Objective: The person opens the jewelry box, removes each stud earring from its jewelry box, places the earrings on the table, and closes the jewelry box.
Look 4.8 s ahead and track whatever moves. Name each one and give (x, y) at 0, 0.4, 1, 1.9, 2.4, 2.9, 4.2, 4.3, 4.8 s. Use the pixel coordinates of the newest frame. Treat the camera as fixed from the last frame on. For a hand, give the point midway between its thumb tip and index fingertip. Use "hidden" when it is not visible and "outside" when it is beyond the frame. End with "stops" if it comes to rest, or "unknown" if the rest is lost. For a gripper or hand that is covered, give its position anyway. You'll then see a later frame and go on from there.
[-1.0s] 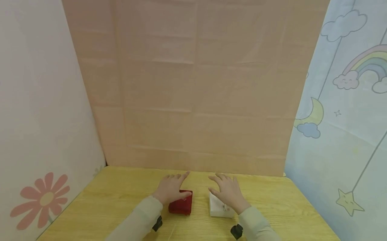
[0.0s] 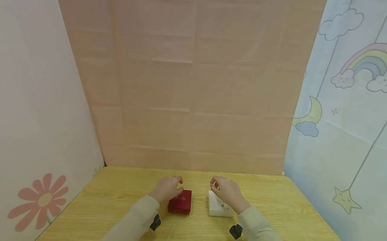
red jewelry box base with black insert: (179, 212) (179, 212) (178, 213) (190, 196) (201, 193) (201, 198) stops
red jewelry box lid with gold lettering: (180, 201) (180, 201) (179, 200) (190, 183) (202, 181) (202, 185) stops
left hand: (184, 190) (184, 194) (179, 205) (188, 188) (197, 186) (198, 192) stops
right hand: (214, 189) (193, 193) (185, 204) (196, 187) (207, 185) (207, 189) (199, 189) stops

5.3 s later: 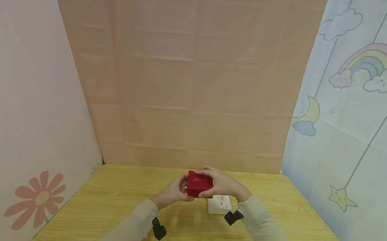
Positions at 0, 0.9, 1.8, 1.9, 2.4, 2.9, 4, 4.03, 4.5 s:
red jewelry box base with black insert: (196, 196) (198, 191) (196, 187) (196, 187) (196, 187) (196, 187) (190, 214) (190, 215) (187, 222)
red jewelry box lid with gold lettering: (199, 182) (205, 170) (234, 181) (235, 185) (234, 189) (241, 188) stops
small silver stud earring: hidden hidden (201, 186) (201, 186) (200, 186) (200, 186) (195, 214) (195, 215) (193, 222)
small silver stud earring: hidden (196, 186) (193, 185) (192, 185) (192, 185) (192, 186) (187, 211) (187, 212) (185, 220)
left hand: (197, 189) (196, 190) (193, 190) (192, 190) (192, 191) (192, 190) (186, 216) (185, 217) (182, 226)
right hand: (200, 186) (206, 177) (242, 185) (243, 188) (243, 193) (235, 182) (218, 187) stops

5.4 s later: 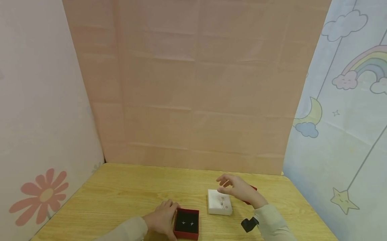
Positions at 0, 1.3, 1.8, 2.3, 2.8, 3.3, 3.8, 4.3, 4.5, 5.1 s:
right hand: (220, 188) (217, 190) (211, 194) (193, 225) (194, 228) (195, 229) (195, 229) (195, 229) stops

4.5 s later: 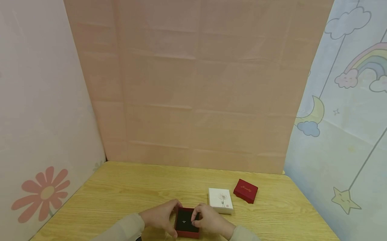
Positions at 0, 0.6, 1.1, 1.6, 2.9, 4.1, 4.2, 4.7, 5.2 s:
small silver stud earring: (192, 222) (194, 222) (201, 213) (207, 221) (203, 231) stops
right hand: (195, 227) (195, 224) (204, 214) (210, 223) (207, 236) (208, 230) (208, 227) (193, 209) (185, 217)

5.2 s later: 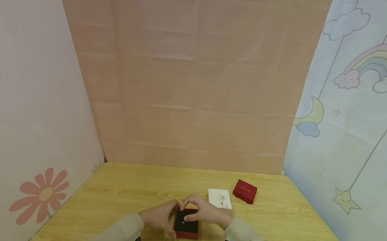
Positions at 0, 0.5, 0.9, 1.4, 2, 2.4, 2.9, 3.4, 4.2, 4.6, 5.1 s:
right hand: (185, 218) (184, 227) (185, 228) (185, 226) (184, 227) (185, 227) (185, 227) (185, 224) (184, 225) stops

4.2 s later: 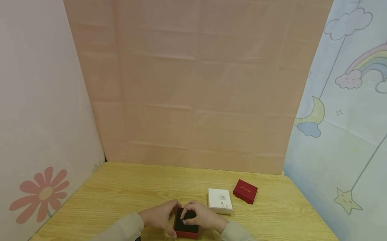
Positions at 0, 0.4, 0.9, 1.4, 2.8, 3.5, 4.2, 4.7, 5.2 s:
small silver stud earring: (183, 221) (183, 221) (183, 222) (183, 222) (183, 221) (184, 218) (206, 212) (207, 232) (207, 234)
right hand: (184, 225) (184, 225) (185, 227) (185, 226) (185, 227) (186, 223) (209, 215) (211, 236) (210, 239)

